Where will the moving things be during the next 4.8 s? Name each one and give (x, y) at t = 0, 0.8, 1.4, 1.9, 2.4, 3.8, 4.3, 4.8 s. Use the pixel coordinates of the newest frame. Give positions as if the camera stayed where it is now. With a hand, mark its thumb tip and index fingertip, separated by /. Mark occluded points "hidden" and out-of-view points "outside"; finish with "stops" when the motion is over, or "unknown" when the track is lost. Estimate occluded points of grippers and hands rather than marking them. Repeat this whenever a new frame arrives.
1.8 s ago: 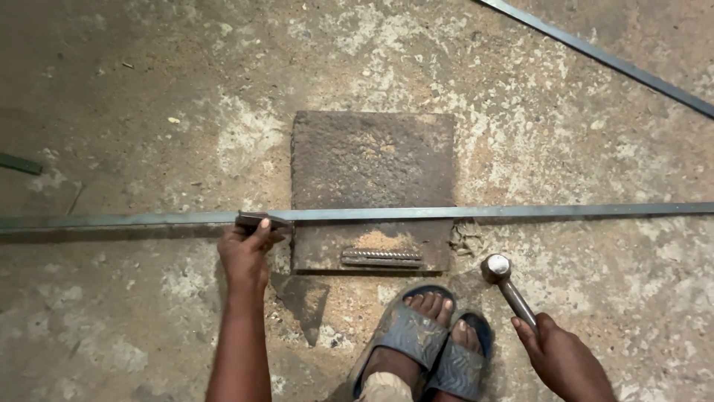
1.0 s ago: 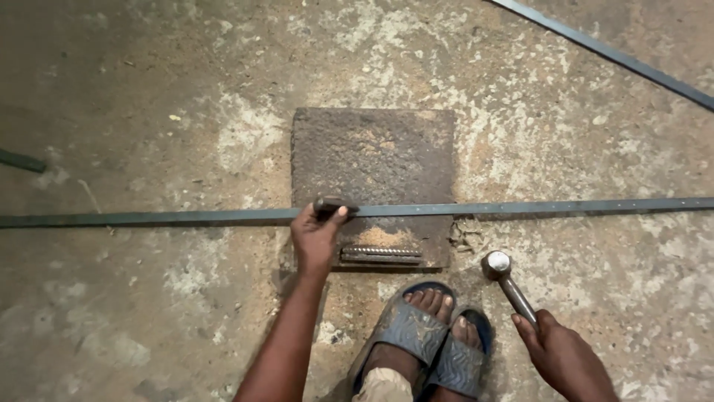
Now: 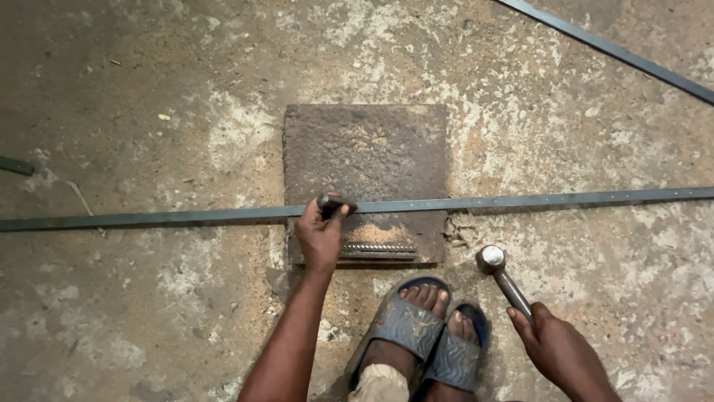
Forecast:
long flat steel strip: (288, 211) (288, 211) (288, 211) (288, 211) (288, 211) (288, 211) (288, 211) (326, 212)
hammer: (507, 284) (405, 232) (528, 250) (532, 244) (543, 233) (511, 218) (427, 215) (544, 243)
steel punch: (336, 204) (358, 210) (328, 190) (323, 187) (324, 180) (350, 190) (351, 201) (422, 186)
left hand: (345, 208)/(338, 197) (358, 211)/(363, 197) (340, 189)/(333, 189) (336, 189)/(330, 190) (336, 182)/(325, 178) (342, 200)/(345, 188) (344, 203)/(346, 191) (412, 196)/(415, 184)
right hand: (514, 314)/(531, 327) (420, 265)/(443, 257) (532, 271)/(547, 277) (535, 276)/(554, 287) (539, 253)/(562, 265) (525, 266)/(526, 276) (442, 249)/(460, 246) (552, 270)/(572, 277)

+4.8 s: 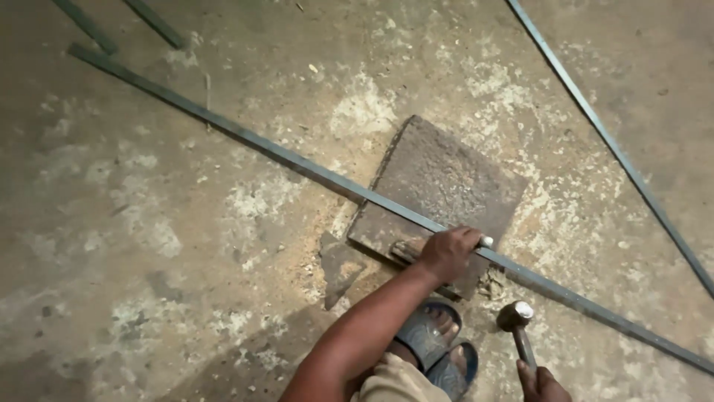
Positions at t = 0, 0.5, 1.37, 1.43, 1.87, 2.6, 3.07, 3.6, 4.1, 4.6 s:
long flat steel strip: (422, 221) (373, 204) (373, 204) (373, 204) (373, 204) (373, 204) (373, 204) (373, 204) (404, 212) (420, 215)
hammer: (521, 338) (540, 344) (530, 337) (531, 337) (531, 344) (489, 271) (508, 307) (524, 335) (522, 331) (684, 371)
steel punch: (482, 242) (403, 202) (428, 212) (429, 212) (434, 216) (450, 232) (405, 200) (415, 207) (420, 207) (439, 220)
left hand: (468, 246)/(476, 238) (415, 205)/(407, 204) (437, 218)/(431, 212) (437, 218)/(431, 212) (442, 221)/(437, 213) (441, 236)/(447, 229) (415, 205)/(405, 201) (425, 212)/(416, 206) (425, 212)/(422, 206) (427, 224)/(435, 213)
right hand: (521, 363)/(531, 377) (538, 369)/(550, 393) (528, 360)/(539, 386) (528, 360)/(539, 386) (530, 367)/(541, 393) (492, 305)/(503, 309) unknown

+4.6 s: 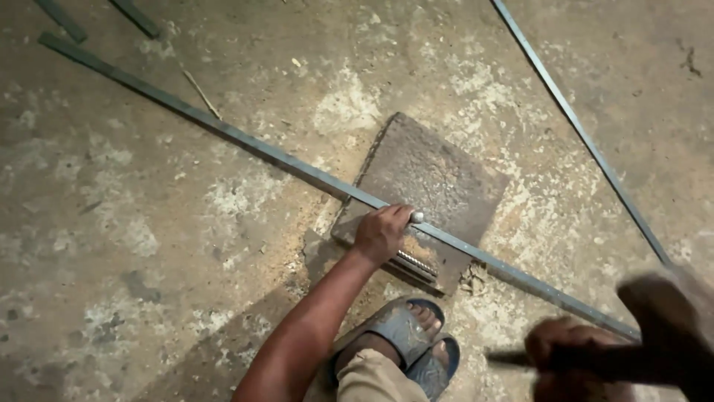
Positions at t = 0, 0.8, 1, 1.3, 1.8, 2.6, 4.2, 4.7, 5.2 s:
long flat steel strip: (396, 213) (438, 229) (448, 244) (415, 234) stops
hammer: (636, 357) (508, 321) (490, 316) (501, 324) (504, 315) (502, 316) (480, 273) (494, 296) (503, 313)
steel punch: (414, 218) (455, 229) (458, 241) (375, 199) (354, 199) (414, 202) (431, 224) (383, 190) (400, 196)
left hand: (403, 222)/(411, 211) (445, 234)/(449, 227) (455, 243)/(458, 235) (389, 200)/(382, 199) (362, 198)/(355, 195) (422, 211)/(418, 197) (420, 223)/(428, 217) (391, 196)/(381, 188) (408, 204)/(402, 193)

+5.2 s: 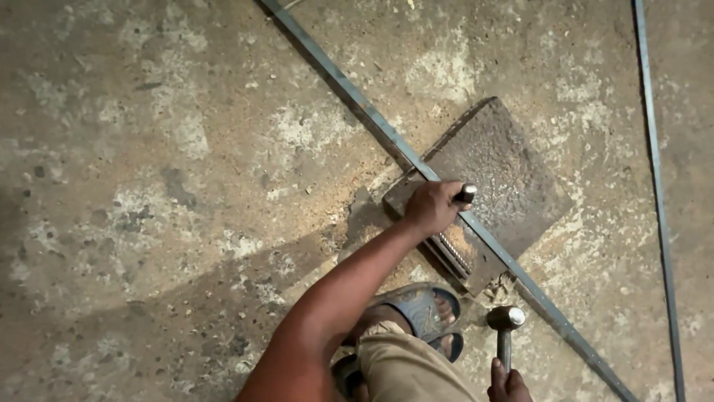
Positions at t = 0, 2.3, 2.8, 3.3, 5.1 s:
long flat steel strip: (480, 230) (533, 275) (519, 268) stops
hammer: (504, 341) hidden (500, 351) (496, 350) (521, 285)
steel punch: (464, 195) (509, 243) (464, 202) (469, 200) (480, 222)
left hand: (470, 206)/(466, 194) (503, 254)/(502, 242) (471, 209)/(465, 202) (473, 211)/(467, 202) (466, 221)/(474, 219)

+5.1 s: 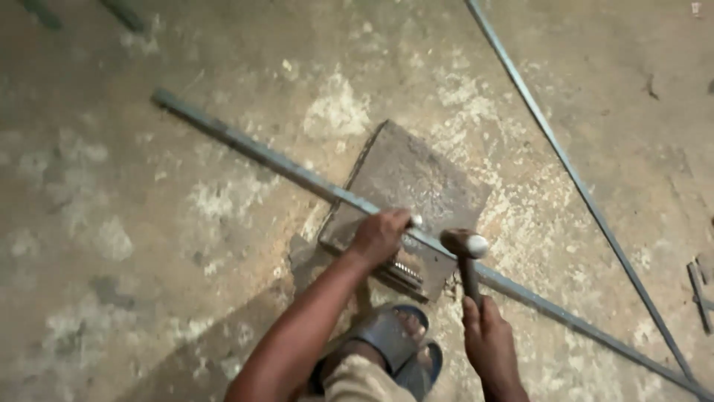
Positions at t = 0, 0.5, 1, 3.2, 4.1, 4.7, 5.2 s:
long flat steel strip: (474, 267) (474, 267) (474, 267) (503, 284) stops
hammer: (467, 267) (477, 298) (483, 320) (478, 326) (472, 327) (473, 332) (472, 319)
steel punch: (412, 222) (372, 199) (383, 198) (436, 222) (390, 209) (389, 209) (406, 220)
left hand: (400, 226)/(406, 221) (381, 203)/(373, 201) (390, 205)/(382, 200) (436, 229)/(431, 223) (398, 216)/(392, 208) (396, 215)/(392, 213) (396, 223)/(399, 223)

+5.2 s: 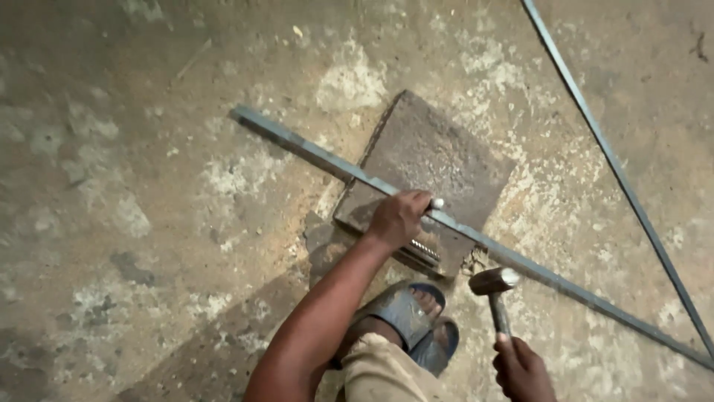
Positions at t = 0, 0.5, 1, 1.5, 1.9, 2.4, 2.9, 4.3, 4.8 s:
hammer: (498, 307) (465, 253) (501, 318) (488, 305) (488, 308) (487, 299) (465, 244) (491, 325) (491, 326)
steel punch: (433, 204) (428, 215) (395, 182) (404, 188) (402, 188) (417, 196) (425, 209) (417, 198) (419, 199)
left hand: (422, 207)/(425, 207) (419, 214)/(428, 210) (405, 187)/(396, 184) (411, 194)/(406, 189) (410, 194)/(403, 190) (411, 194)/(411, 195) (411, 210)/(421, 204) (422, 203)/(419, 198) (426, 207)/(419, 201)
right hand: (501, 336)/(495, 353) (465, 282)/(475, 286) (499, 339)/(506, 352) (488, 330)/(501, 344) (488, 332)/(500, 348) (492, 329)/(490, 344) (466, 281)/(474, 283) (489, 351)/(496, 365) (489, 352)/(495, 367)

